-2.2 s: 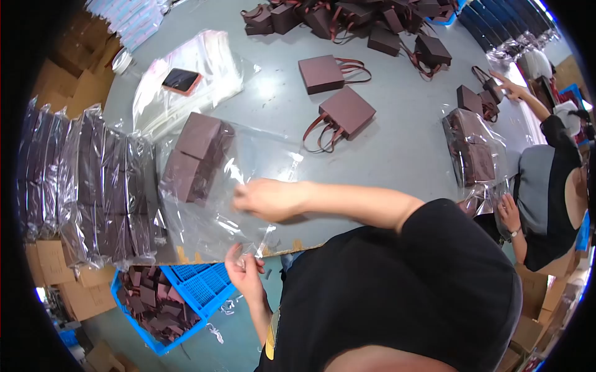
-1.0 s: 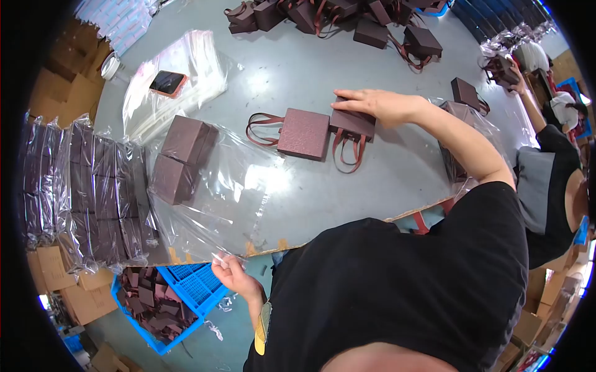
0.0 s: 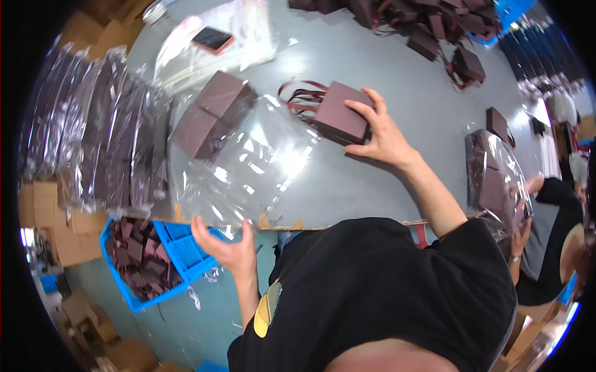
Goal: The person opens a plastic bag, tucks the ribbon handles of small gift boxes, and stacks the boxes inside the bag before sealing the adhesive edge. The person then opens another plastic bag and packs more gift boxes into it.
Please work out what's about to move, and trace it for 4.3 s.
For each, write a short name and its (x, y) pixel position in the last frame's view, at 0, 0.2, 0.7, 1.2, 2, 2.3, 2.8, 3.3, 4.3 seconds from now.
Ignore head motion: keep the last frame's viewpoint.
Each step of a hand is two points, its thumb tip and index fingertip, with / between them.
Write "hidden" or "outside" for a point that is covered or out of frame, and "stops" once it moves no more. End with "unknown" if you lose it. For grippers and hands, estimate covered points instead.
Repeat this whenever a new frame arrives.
clear plastic bag: (240, 158) (240, 158) (226, 157) (226, 157) (238, 157) (241, 149) (233, 154) (229, 156) (249, 142)
maroon gift box with ribbon handles: (345, 111) (349, 114) (252, 213) (221, 196) (203, 193) (207, 188) (201, 190) (197, 191) (229, 172)
maroon gift box with ribbon handles: (335, 131) (345, 136) (266, 229) (234, 214) (210, 213) (215, 207) hidden hidden (237, 192)
left hand: (241, 222)/(200, 216) (246, 220)/(210, 204) (221, 221)/(217, 219) (222, 224)/(218, 224) (247, 228)/(250, 233) (263, 228)/(264, 232) (237, 227)/(238, 233) (224, 223)/(223, 231) (170, 178)/(175, 180)
right hand: (350, 148)/(348, 103) (366, 148)/(355, 105) (268, 219)/(254, 187) (246, 223)/(220, 188) (229, 218)/(199, 188) (230, 212)/(204, 181) (226, 207)/(198, 186) (221, 210)/(196, 187) (258, 181)/(232, 165)

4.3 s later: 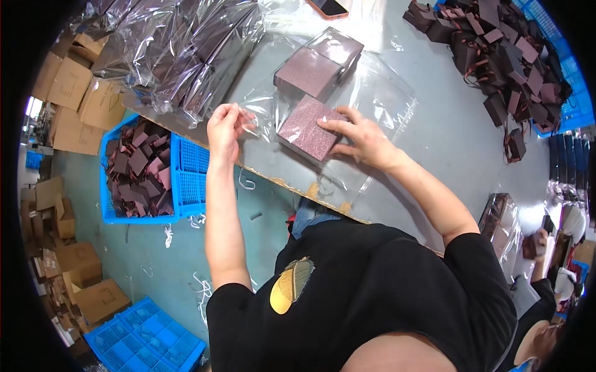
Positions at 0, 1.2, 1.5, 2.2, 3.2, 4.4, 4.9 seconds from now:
clear plastic bag: (331, 112) (334, 114) (329, 112) (333, 110) (330, 108) (324, 104) (362, 108)
maroon gift box with ribbon handles: (311, 127) (306, 127) (305, 126) (290, 110) (274, 97) (264, 88) (260, 81)
maroon gift box with ribbon handles: (305, 151) (309, 145) (307, 142) (301, 124) (288, 112) (276, 101) (316, 95)
left hand: (236, 103)/(238, 108) (323, 165)/(287, 149) (316, 164)/(311, 176) (312, 182)/(311, 180) (302, 186)/(302, 182) (298, 152)/(297, 138) (357, 170)/(359, 147)
right hand: (332, 151)/(320, 123) (322, 159)/(315, 120) (319, 159)/(315, 121) (298, 139)/(299, 106) (286, 135)/(284, 124) (275, 131)/(275, 120) (315, 175)/(310, 168)

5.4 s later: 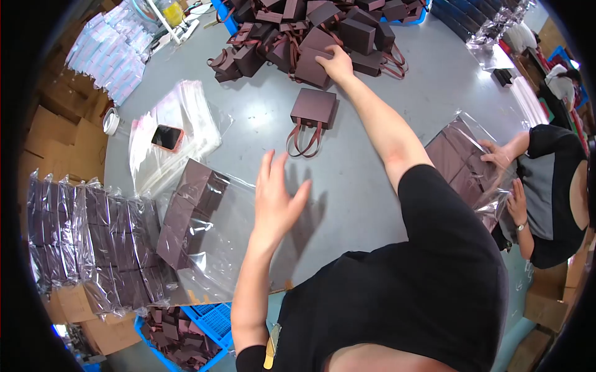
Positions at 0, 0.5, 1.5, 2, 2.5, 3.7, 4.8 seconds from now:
clear plastic bag: (216, 232) (216, 232) (216, 232) (211, 245) (214, 241) (216, 225) (221, 229)
maroon gift box with ribbon handles: (314, 108) (325, 143) (323, 190) (256, 276) (242, 226) (242, 211) (242, 211)
maroon gift box with ribbon handles: (314, 67) (365, 116) (317, 174) (247, 271) (228, 212) (223, 200) (223, 200)
left hand: (305, 183)/(284, 155) (321, 165)/(316, 127) (232, 279)/(210, 260) (212, 274)/(206, 272) (266, 267)/(247, 255) (258, 258)/(251, 248) (263, 261)/(257, 250)
right hand: (315, 58)/(327, 46) (363, 135)/(374, 97) (337, 197)/(315, 162) (262, 282)/(250, 253) (239, 241)/(229, 206) (238, 41)/(241, 23) (313, 183)/(293, 137)

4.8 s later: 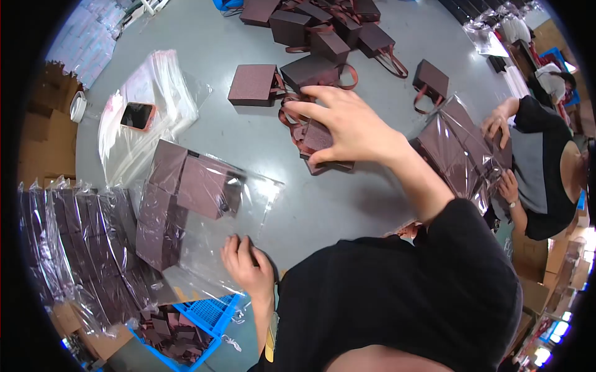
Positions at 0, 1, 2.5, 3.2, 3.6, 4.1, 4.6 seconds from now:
clear plastic bag: (205, 219) (207, 224) (207, 224) (197, 229) (201, 224) (204, 219) (204, 215)
maroon gift box with ribbon handles: (319, 136) (364, 121) (353, 185) (222, 243) (192, 229) stops
maroon gift box with ribbon handles: (328, 162) (358, 179) (356, 213) (240, 259) (214, 238) stops
maroon gift box with ribbon handles: (312, 72) (312, 72) (312, 72) (312, 72) (312, 72) (312, 72) (269, 53)
left hand: (255, 252)/(248, 240) (359, 206)/(317, 172) (302, 247)/(293, 236) (208, 279)/(204, 282) (221, 275)/(219, 275) (223, 275)/(220, 275) (222, 272)/(218, 271)
right hand: (314, 162)/(291, 107) (377, 149)/(382, 96) (379, 216)/(370, 174) (247, 275)/(222, 247) (265, 273)/(248, 265) (285, 101)/(297, 88) (262, 70)/(279, 33)

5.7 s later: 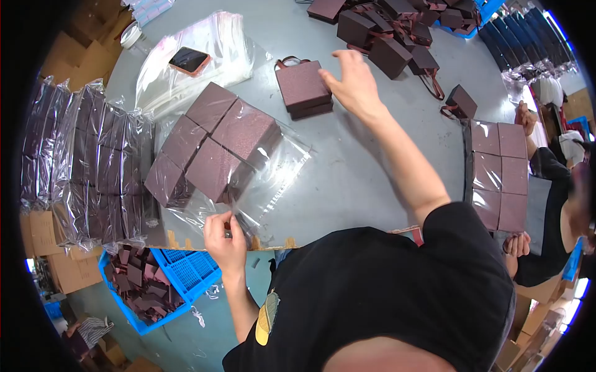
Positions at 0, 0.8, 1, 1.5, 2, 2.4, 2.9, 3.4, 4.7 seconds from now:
maroon gift box with ribbon handles: (303, 85) (329, 84) (328, 84) (330, 88) (326, 90) (321, 95) (274, 244) (234, 230) (226, 228)
maroon gift box with ribbon handles: (310, 109) (318, 103) (316, 103) (319, 108) (315, 110) (314, 117) (273, 259) (249, 250) hidden
left hand: (232, 219)/(229, 215) (241, 228)/(239, 226) (245, 235)/(244, 232) (235, 248)/(221, 243) (242, 249)/(217, 239) (236, 243)/(212, 233) (215, 240)/(210, 241) (215, 248)/(210, 248) (245, 249)/(238, 249)
right hand: (317, 75)/(336, 59) (319, 110)/(334, 79) (317, 113)/(333, 82) (323, 113)/(342, 82) (322, 115)/(338, 81) (326, 122)/(330, 84) (298, 251)/(274, 216) (262, 246)/(229, 223) (247, 253)/(228, 221)

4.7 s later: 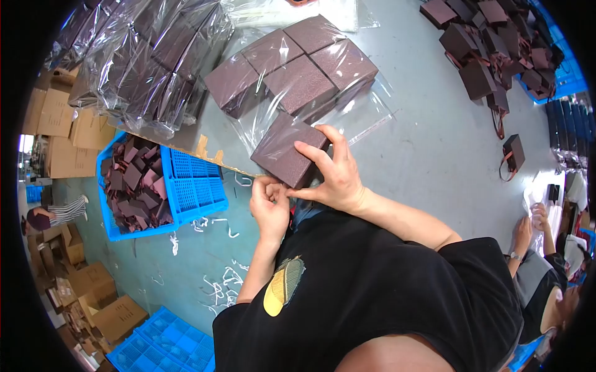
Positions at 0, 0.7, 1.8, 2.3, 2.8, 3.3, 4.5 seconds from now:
maroon gift box with ribbon handles: (290, 150) (283, 154) (273, 142) (269, 141) (260, 131) (253, 122) (244, 110)
left hand: (283, 186)/(276, 182) (276, 190)/(274, 191) (258, 176)/(256, 175) (276, 186)/(275, 190) (273, 184)/(271, 188) (269, 186)/(266, 192) (249, 152)/(246, 165)
right hand: (292, 188)/(298, 142) (302, 178)/(296, 148) (288, 169)/(303, 136) (294, 185)/(297, 174) (274, 186)/(270, 177) (265, 177)/(259, 163) (257, 163)/(255, 149)

